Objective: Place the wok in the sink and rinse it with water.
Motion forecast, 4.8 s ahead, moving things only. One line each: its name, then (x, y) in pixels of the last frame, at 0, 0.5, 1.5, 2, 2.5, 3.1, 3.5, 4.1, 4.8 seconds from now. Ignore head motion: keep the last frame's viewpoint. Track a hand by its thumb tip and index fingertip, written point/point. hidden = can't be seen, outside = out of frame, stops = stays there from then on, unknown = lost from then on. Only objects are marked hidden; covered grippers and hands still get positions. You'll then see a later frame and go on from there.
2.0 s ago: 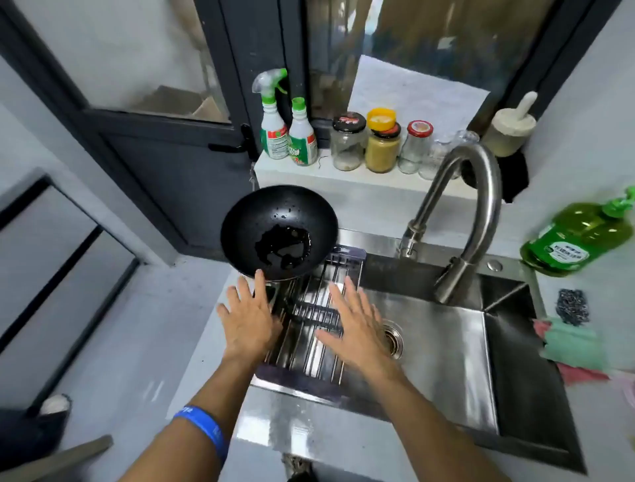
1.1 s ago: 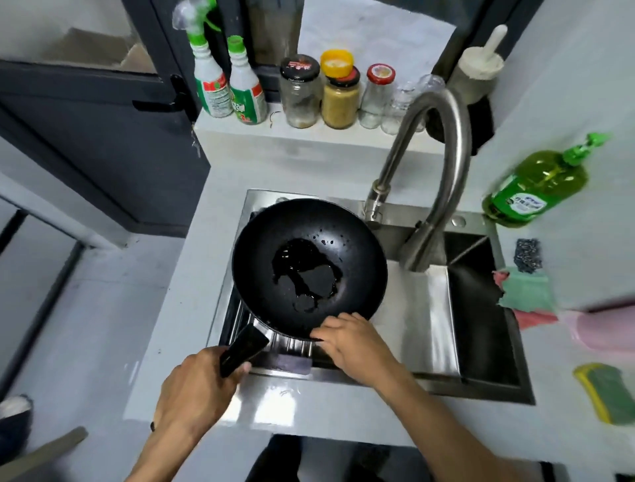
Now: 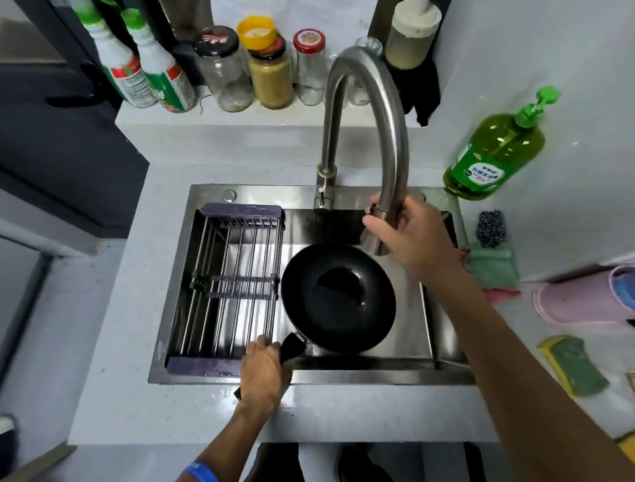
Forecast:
steel faucet with pull-out spray head: (380, 227) (396, 226) (391, 263) (369, 247) (361, 236) (361, 226) (381, 240) (353, 269) (381, 254)
steel faucet lever: (321, 198) (325, 195) (312, 206) stops
left hand: (295, 358)/(281, 351) (327, 192)/(320, 190) (284, 373)/(280, 377) (270, 354)/(266, 351) (262, 359)/(255, 349) (262, 360)/(257, 352) (262, 360)/(258, 349) (261, 360)/(257, 352) (262, 361)/(256, 354)
right hand: (364, 217)/(374, 214) (383, 219)/(388, 212) (373, 260)/(382, 273) (359, 246)/(368, 254) (350, 232)/(353, 234) (354, 229)/(354, 231) (369, 245)/(381, 254) (343, 261)/(352, 274) (369, 250)/(382, 264)

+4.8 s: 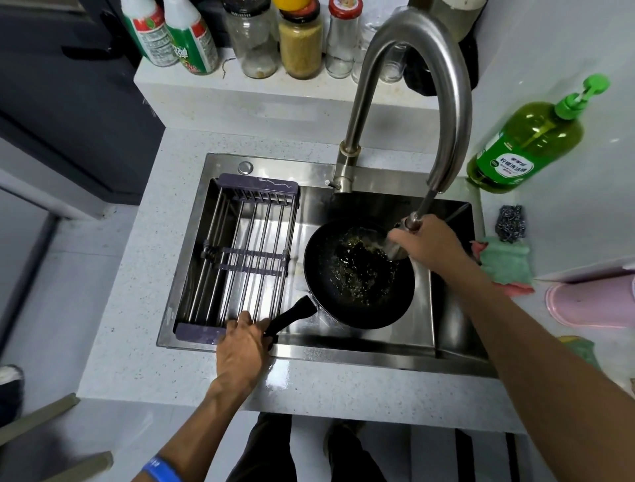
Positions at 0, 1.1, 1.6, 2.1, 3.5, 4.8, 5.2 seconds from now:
black wok: (358, 275) (360, 275) (361, 275) (360, 277) (362, 273) (400, 279) (408, 289)
steel faucet with pull-out spray head: (401, 238) (383, 217) (398, 207) (411, 193) (401, 214) stops
left hand: (270, 335)/(264, 328) (272, 335)/(268, 325) (271, 335)/(264, 326) (272, 335)/(266, 323) (344, 265)/(353, 270) (343, 319)/(324, 308) (359, 329)/(334, 322)
right hand: (389, 234)/(401, 249) (376, 222)/(382, 227) (381, 209)/(388, 216) (401, 197)/(410, 199) (407, 243)/(391, 243) (447, 275)/(453, 288) (451, 223)/(461, 216)

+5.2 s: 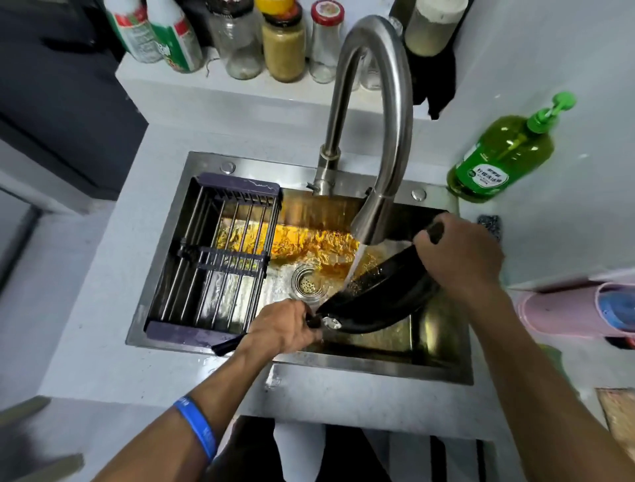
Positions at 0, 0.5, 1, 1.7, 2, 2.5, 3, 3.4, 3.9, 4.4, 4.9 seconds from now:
black wok: (379, 293) (350, 282) (344, 275) (359, 282) (356, 280) (353, 286) (366, 292) (345, 283) (360, 279) (350, 286) (331, 288)
steel faucet with pull-out spray head: (373, 217) (370, 217) (386, 215) (397, 211) (394, 215) (401, 225) (398, 210) (378, 214) (393, 210) (404, 212) (404, 212)
left hand: (329, 332)/(307, 323) (303, 315)/(289, 315) (299, 322)/(284, 321) (282, 321)/(278, 307) (286, 325)/(277, 308) (315, 333)/(289, 328) (281, 317)/(283, 299) (286, 320)/(281, 310) (296, 317)/(290, 303) (292, 323)/(287, 305) (269, 316)/(267, 299)
right hand: (420, 229)/(432, 222) (357, 212)/(372, 226) (375, 207)/(380, 221) (387, 214)/(399, 228) (380, 215)/(392, 230) (386, 222)/(399, 235) (383, 209)/(396, 220) (365, 213)/(373, 229) (378, 215)/(389, 227) (404, 256)/(414, 256) (286, 212)/(297, 190)

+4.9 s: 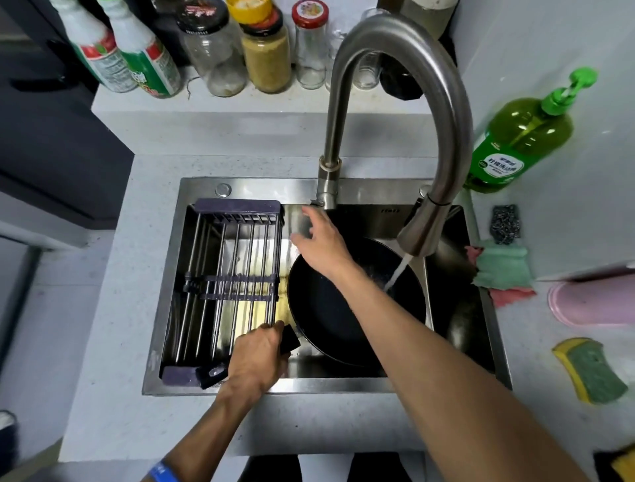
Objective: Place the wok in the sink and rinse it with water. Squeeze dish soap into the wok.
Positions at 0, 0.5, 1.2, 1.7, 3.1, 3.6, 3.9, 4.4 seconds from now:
black wok: (349, 306) (353, 300) (395, 323) (423, 287) (511, 185) (515, 192) (515, 196) (491, 190)
steel faucet with pull-out spray head: (424, 228) (424, 228) (362, 249) (286, 229) stops
steel faucet lever: (315, 204) (322, 192) stops
left hand: (288, 346)/(284, 328) (295, 345)/(283, 334) (350, 361)/(321, 363) (365, 357)/(344, 335) (447, 238)/(412, 207) (450, 241)/(415, 218) (450, 240)/(419, 215) (433, 244)/(400, 214)
right hand: (292, 235)/(300, 209) (319, 273)/(312, 258) (386, 273)/(360, 215) (518, 315)/(507, 292) (573, 77)/(563, 81) (579, 69)/(566, 76) (579, 71)/(566, 78) (581, 72)/(568, 82)

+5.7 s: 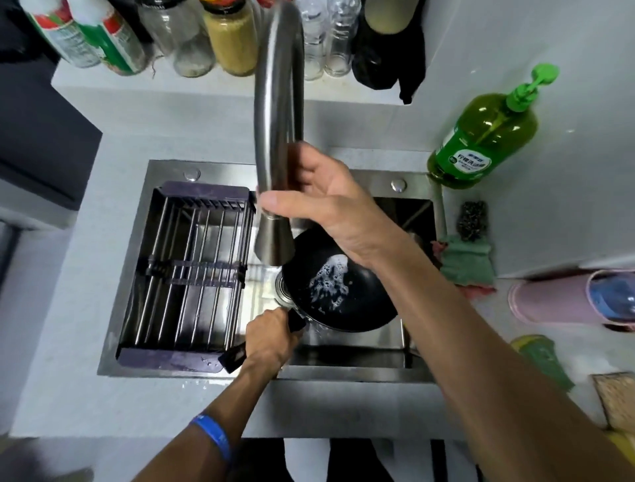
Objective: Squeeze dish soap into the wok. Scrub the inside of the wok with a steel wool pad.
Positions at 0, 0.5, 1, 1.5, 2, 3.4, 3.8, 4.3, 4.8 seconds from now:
steel faucet with pull-out spray head: (274, 237) (401, 201) (401, 201) (401, 201) (401, 201) (401, 201) (401, 201) hidden hidden
steel wool pad: (472, 220) (468, 216) (465, 213) (404, 269) (370, 302) (349, 271) (350, 278) (324, 263) (350, 281)
left hand: (303, 325)/(286, 319) (297, 332)/(281, 319) (285, 315)/(279, 309) (289, 181)/(288, 193) (276, 182)/(276, 179) (276, 327)/(274, 318) (277, 326)/(275, 317) (278, 324)/(277, 317) (294, 325)/(284, 317)
right hand: (268, 206)/(264, 175) (439, 188)/(436, 165) (457, 220)/(473, 211) (396, 277)/(404, 263) (361, 306)/(366, 295) (333, 286)/(339, 278) (332, 290)/(339, 283) (324, 280)/(326, 268) (327, 303)/(338, 278)

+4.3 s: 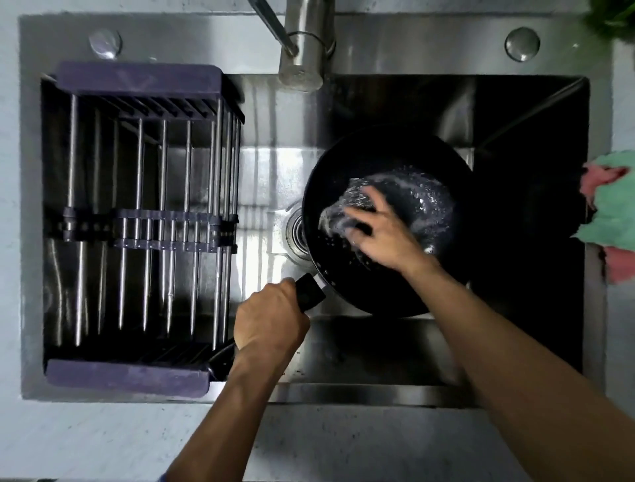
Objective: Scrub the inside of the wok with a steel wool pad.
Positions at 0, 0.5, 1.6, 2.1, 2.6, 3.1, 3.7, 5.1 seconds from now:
black wok: (389, 222) (402, 223) (376, 233) (360, 235) stops
steel wool pad: (357, 202) (399, 230) (390, 204) (369, 202) (332, 223) (324, 226) (315, 231) (327, 172)
left hand: (293, 303)/(291, 290) (318, 304)/(301, 290) (313, 309)/(285, 287) (296, 312)/(267, 284) (296, 313)/(270, 291) stops
right hand: (359, 228)/(360, 209) (364, 263)/(379, 224) (342, 239)/(356, 209) (342, 231)/(351, 205) (327, 242)/(337, 213) (318, 251)/(321, 216) (306, 256)/(307, 224) (304, 201)/(325, 170)

